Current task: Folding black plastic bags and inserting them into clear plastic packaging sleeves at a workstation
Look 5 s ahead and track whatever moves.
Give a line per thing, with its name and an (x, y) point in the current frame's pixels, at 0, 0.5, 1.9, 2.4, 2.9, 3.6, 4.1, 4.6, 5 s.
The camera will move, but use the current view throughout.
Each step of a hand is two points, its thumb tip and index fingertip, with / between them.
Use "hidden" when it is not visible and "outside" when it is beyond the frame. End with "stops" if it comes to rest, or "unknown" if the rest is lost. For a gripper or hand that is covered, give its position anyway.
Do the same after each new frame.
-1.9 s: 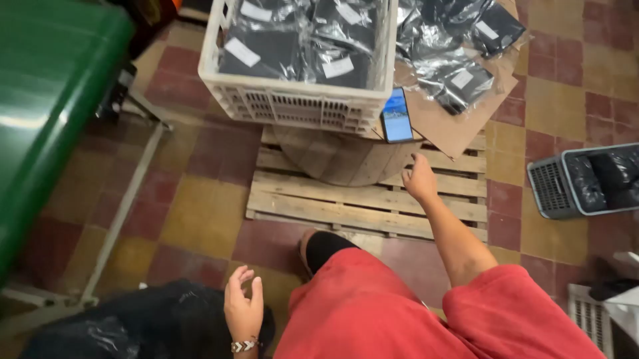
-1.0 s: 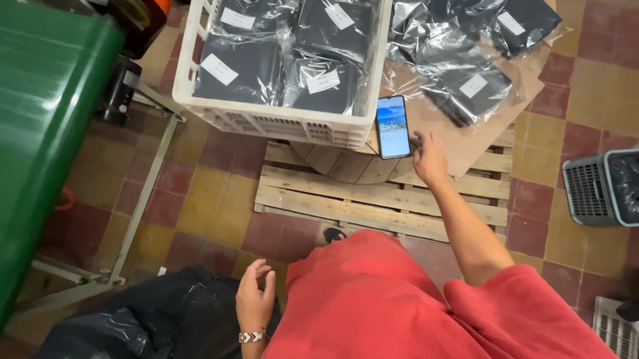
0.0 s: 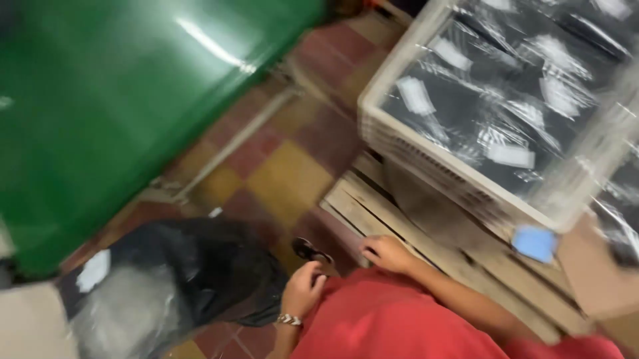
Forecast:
left hand: (322, 277)/(321, 266) (205, 253)/(204, 245) (173, 21)/(174, 21) outside (177, 18)/(180, 15) outside (167, 10)/outside (157, 9)/outside (193, 51)/(180, 36)
right hand: (362, 252)/(361, 252) (242, 222)/(244, 223) (230, 11)/outside (236, 5)/outside (182, 7)/(202, 16) (197, 29)/(216, 32) (210, 40)/(222, 38) (213, 37)/(224, 38) (206, 31)/(209, 33)

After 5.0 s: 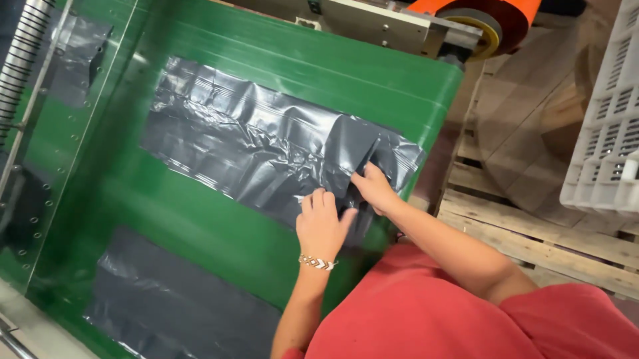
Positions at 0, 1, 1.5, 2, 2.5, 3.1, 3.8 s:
stack of black plastic bags: (280, 145) (291, 158) (286, 152) (284, 156) (285, 166) (274, 197) (237, 262)
left hand: (353, 209)/(330, 197) (345, 219)/(332, 201) (359, 209)/(362, 211) (344, 209)/(344, 203) (354, 222)/(355, 218) (309, 252)/(308, 245) (238, 239)/(216, 230)
right hand: (344, 171)/(342, 168) (345, 176)/(343, 172) (406, 146)/(417, 136) (403, 164)/(415, 157) (399, 155)/(376, 133) (331, 133)/(318, 133) (243, 184)/(228, 188)

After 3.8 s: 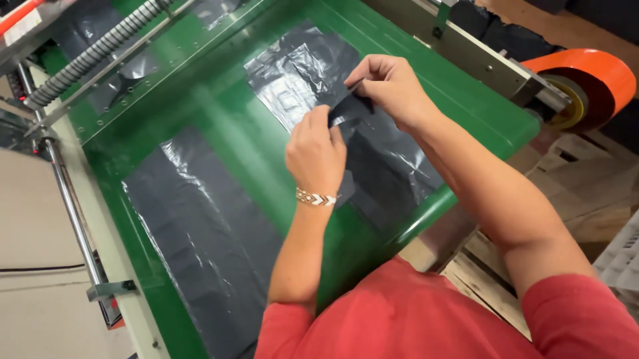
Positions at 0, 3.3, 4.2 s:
stack of black plastic bags: (344, 125) (433, 19) (365, 100)
single black plastic bag: hidden (301, 91) (286, 76)
left hand: (330, 130)/(325, 110) (346, 89)/(335, 76) (247, 29)/(235, 24)
right hand: (360, 89)/(350, 84) outside (355, 100)/(367, 77)

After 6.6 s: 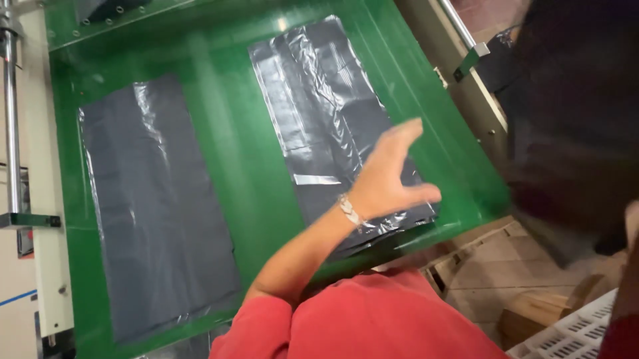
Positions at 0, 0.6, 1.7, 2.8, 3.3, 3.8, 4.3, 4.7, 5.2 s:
stack of black plastic bags: (337, 135) (337, 135) (337, 135) (324, 131) (323, 139) (323, 145) (319, 149) (319, 178) (321, 146)
single black plastic bag: hidden (290, 85) (329, 137) hidden hidden hidden hidden hidden hidden
left hand: (438, 199)/(416, 131) outside (381, 227)/(374, 218) (362, 164)/(348, 139) (363, 176)/(349, 151) (342, 279)/(338, 228) (313, 249)/(319, 234) (303, 265)/(310, 261) (270, 115)/(268, 113)

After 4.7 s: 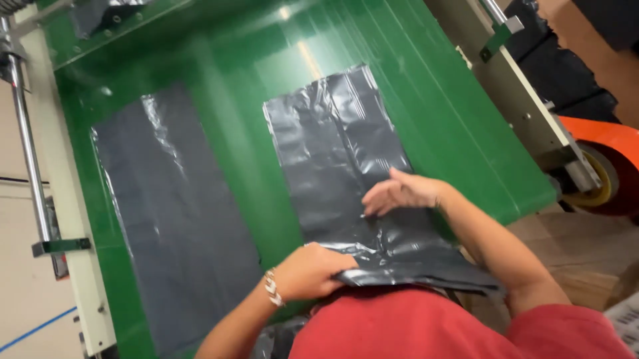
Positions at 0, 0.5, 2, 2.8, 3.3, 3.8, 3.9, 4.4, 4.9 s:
stack of black plastic bags: (349, 184) (342, 147) (343, 165) (343, 170) (366, 199) (386, 184) stops
stack of black plastic bags: (172, 219) (172, 219) (172, 219) (172, 219) (172, 219) (172, 219) (172, 219) (185, 222) (186, 214)
left hand: (340, 277)/(347, 272) (285, 115)/(283, 112) (267, 155)/(300, 152) (337, 200)/(309, 169) (363, 215)/(363, 216) (355, 193)/(342, 182) (344, 210)/(322, 192) (272, 316)/(229, 292) (234, 292)/(222, 283)
right hand: (396, 168)/(366, 199) (406, 165)/(400, 165) (391, 162)/(389, 165) (354, 160)/(360, 128) (371, 247)/(359, 235) (421, 197)/(424, 194) (419, 196)/(422, 192) (250, 252)/(243, 240) (258, 253)/(220, 237)

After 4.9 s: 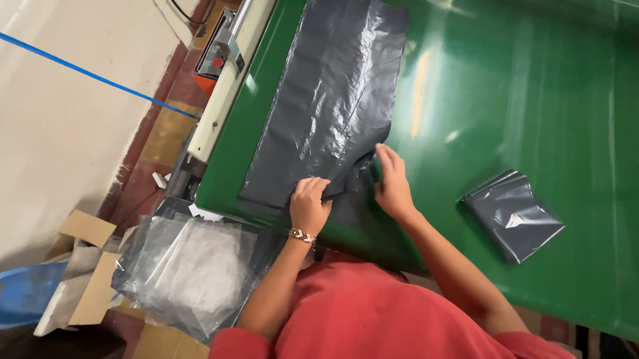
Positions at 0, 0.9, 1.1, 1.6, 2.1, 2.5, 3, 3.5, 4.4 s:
stack of black plastic bags: (329, 110) (330, 102) (330, 104) (338, 108) (363, 146) (366, 115) (367, 119) (366, 121) (361, 141)
left hand: (328, 199)/(329, 183) (334, 196)/(333, 187) (325, 215)/(322, 188) (264, 206)/(276, 192) (296, 183)/(305, 184) (296, 102)/(316, 118) (314, 134)/(307, 134) (393, 135)/(384, 106) (315, 104)/(304, 100)
right hand: (385, 184)/(380, 146) (365, 182)/(358, 153) (356, 177)/(353, 177) (358, 196)/(358, 187) (414, 203)/(411, 203) (423, 67)/(416, 83) (412, 93)/(423, 82) (394, 79)/(407, 58) (404, 155)/(400, 140)

